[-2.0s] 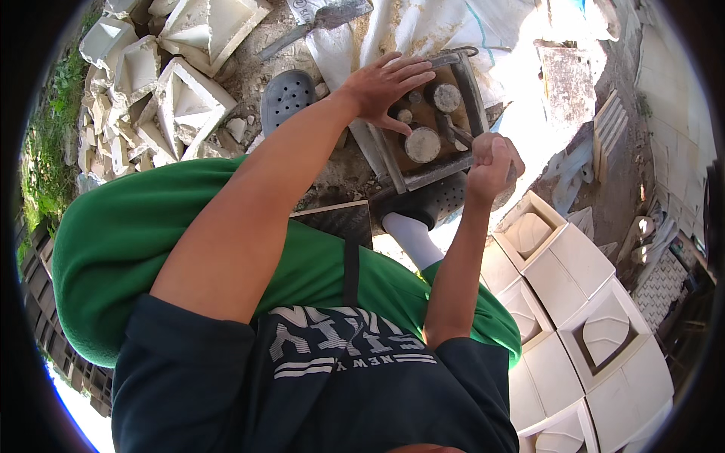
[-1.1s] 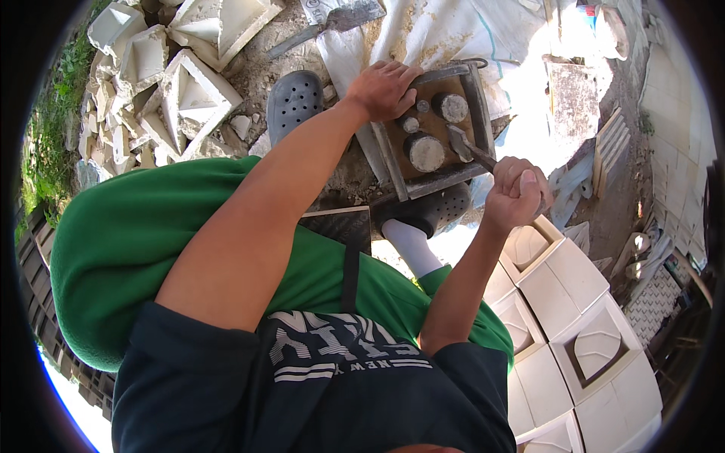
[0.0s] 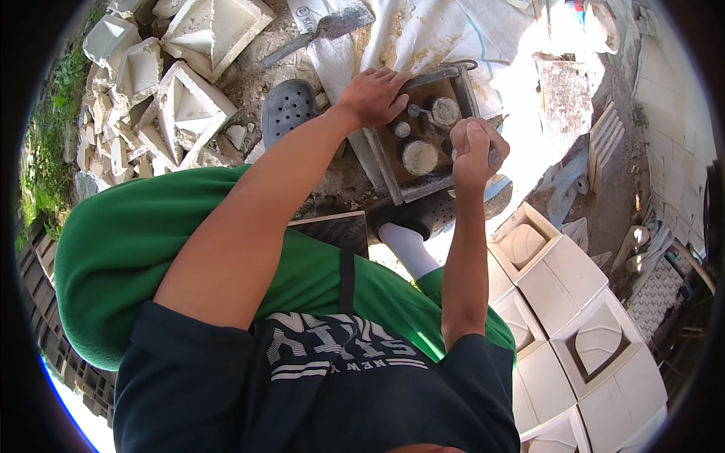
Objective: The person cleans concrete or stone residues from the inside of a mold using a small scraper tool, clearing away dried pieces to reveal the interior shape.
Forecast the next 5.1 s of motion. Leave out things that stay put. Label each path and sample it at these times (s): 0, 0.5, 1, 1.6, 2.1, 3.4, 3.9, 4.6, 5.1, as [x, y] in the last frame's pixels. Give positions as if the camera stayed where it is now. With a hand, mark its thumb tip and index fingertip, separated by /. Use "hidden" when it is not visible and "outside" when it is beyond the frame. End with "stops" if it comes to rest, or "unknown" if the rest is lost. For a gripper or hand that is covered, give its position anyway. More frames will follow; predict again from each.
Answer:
flat-headed metal scraper tool: [447, 128] [454, 135] [452, 143] [440, 157] [414, 169] [435, 135] [417, 126] [452, 140] [440, 136]
left hand: [407, 97]/[410, 76] [411, 102]/[418, 75] [405, 125]/[428, 80] [407, 101]/[423, 79] [402, 89]/[413, 70] [388, 65]/[385, 62] stops
right hand: [471, 126]/[464, 147] [479, 116]/[466, 137] [493, 129]/[473, 141] [476, 155]/[456, 181] [444, 175]/[432, 202] [469, 130]/[454, 151] [438, 107]/[432, 123] [511, 145]/[499, 170] [481, 154]/[470, 168]

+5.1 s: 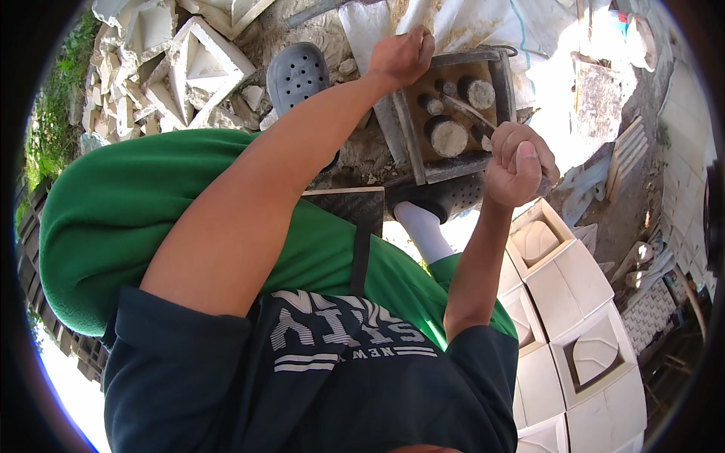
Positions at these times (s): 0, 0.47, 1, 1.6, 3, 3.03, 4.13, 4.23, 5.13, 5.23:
flat-headed metal scraper tool: [480, 118] [470, 105] [485, 120] [456, 81] [503, 84] [508, 90] [496, 73] [508, 81] [487, 75] [508, 88]
right hand: [522, 144]/[507, 156] [490, 97]/[482, 114] [581, 132]/[538, 159] [504, 57]/[484, 90] [562, 76]/[546, 104] [560, 77]/[544, 106] [551, 60]/[537, 88] [560, 69]/[546, 97] [552, 74]/[528, 90] [564, 84]/[539, 99]

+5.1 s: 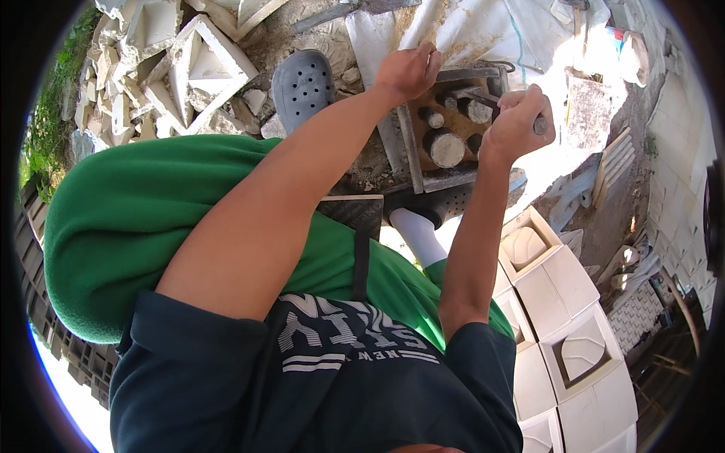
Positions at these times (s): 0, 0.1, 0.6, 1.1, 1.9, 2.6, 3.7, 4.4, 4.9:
flat-headed metal scraper tool: [492, 100] [511, 114] [495, 115] [473, 128] [465, 128] [465, 134] [465, 140] [462, 148] [457, 179]
left hand: [438, 57]/[428, 58] [437, 57]/[428, 58] [427, 46]/[420, 49] [429, 47]/[421, 50] [429, 48]/[422, 48] [430, 50]/[421, 51] [424, 42]/[419, 47] [428, 44]/[420, 50] [442, 62]/[429, 62]
right hand: [553, 103]/[529, 116] [563, 113]/[538, 126] [539, 115]/[516, 134] [513, 133]/[492, 157] [506, 136]/[482, 158] [492, 143]/[476, 158] [476, 139]/[462, 152] [475, 132]/[464, 149] [466, 176]/[459, 188]

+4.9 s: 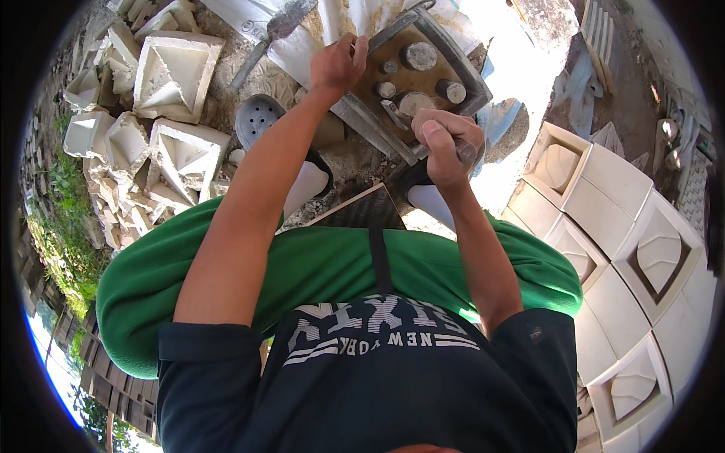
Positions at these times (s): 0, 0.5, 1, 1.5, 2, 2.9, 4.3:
flat-headed metal scraper tool: [416, 127] [416, 123] [419, 133] [425, 147] [429, 156] [465, 158] [457, 161]
left hand: [361, 34]/[355, 42] [365, 37]/[355, 47] [369, 39]/[357, 48] [375, 46]/[364, 36] [381, 55]/[372, 34] [383, 56]/[379, 32] [371, 136]/[425, 103]
right hand: [419, 119]/[424, 134] [423, 124]/[426, 136] [430, 148]/[441, 155] [434, 157]/[443, 169] [435, 171]/[448, 183] [546, 205]/[506, 206] [473, 154]/[465, 180]

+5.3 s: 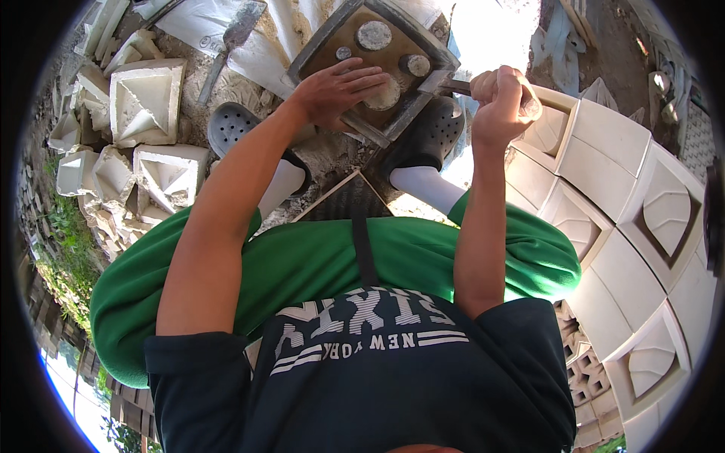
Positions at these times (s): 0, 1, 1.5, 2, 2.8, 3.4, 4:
flat-headed metal scraper tool: [462, 87] [464, 75] [438, 99] [417, 111] [439, 83] [446, 75] [443, 87]
right hand: [478, 58]/[469, 83] [476, 63]/[474, 86] [459, 89]/[455, 114] [439, 106]/[439, 134] [470, 28]/[458, 64] [445, 29]/[433, 39] [437, 61]/[427, 76]

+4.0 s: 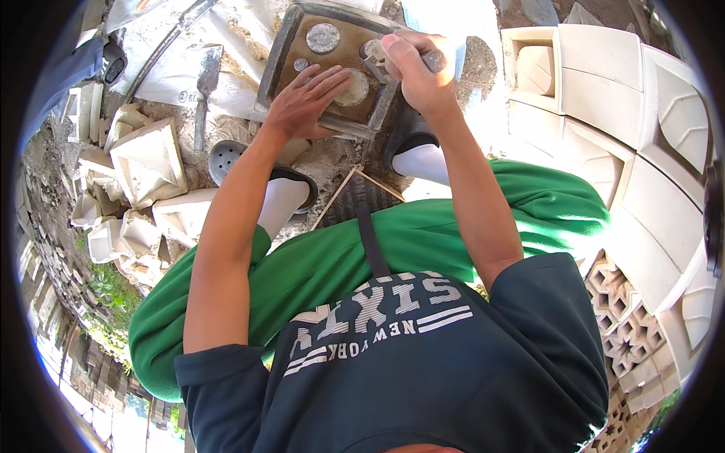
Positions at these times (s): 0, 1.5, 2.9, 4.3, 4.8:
flat-headed metal scraper tool: [392, 63] [403, 84] [396, 84] [388, 137] [353, 132]
left hand: [329, 130]/[349, 77] [331, 133]/[353, 79] [346, 132]/[355, 73] [342, 126]/[345, 74] [339, 134]/[349, 74]
right hand: [374, 41]/[375, 59] [425, 62]/[420, 92] [424, 60]/[424, 90] [447, 112]/[423, 141] [333, 176]/[363, 179]

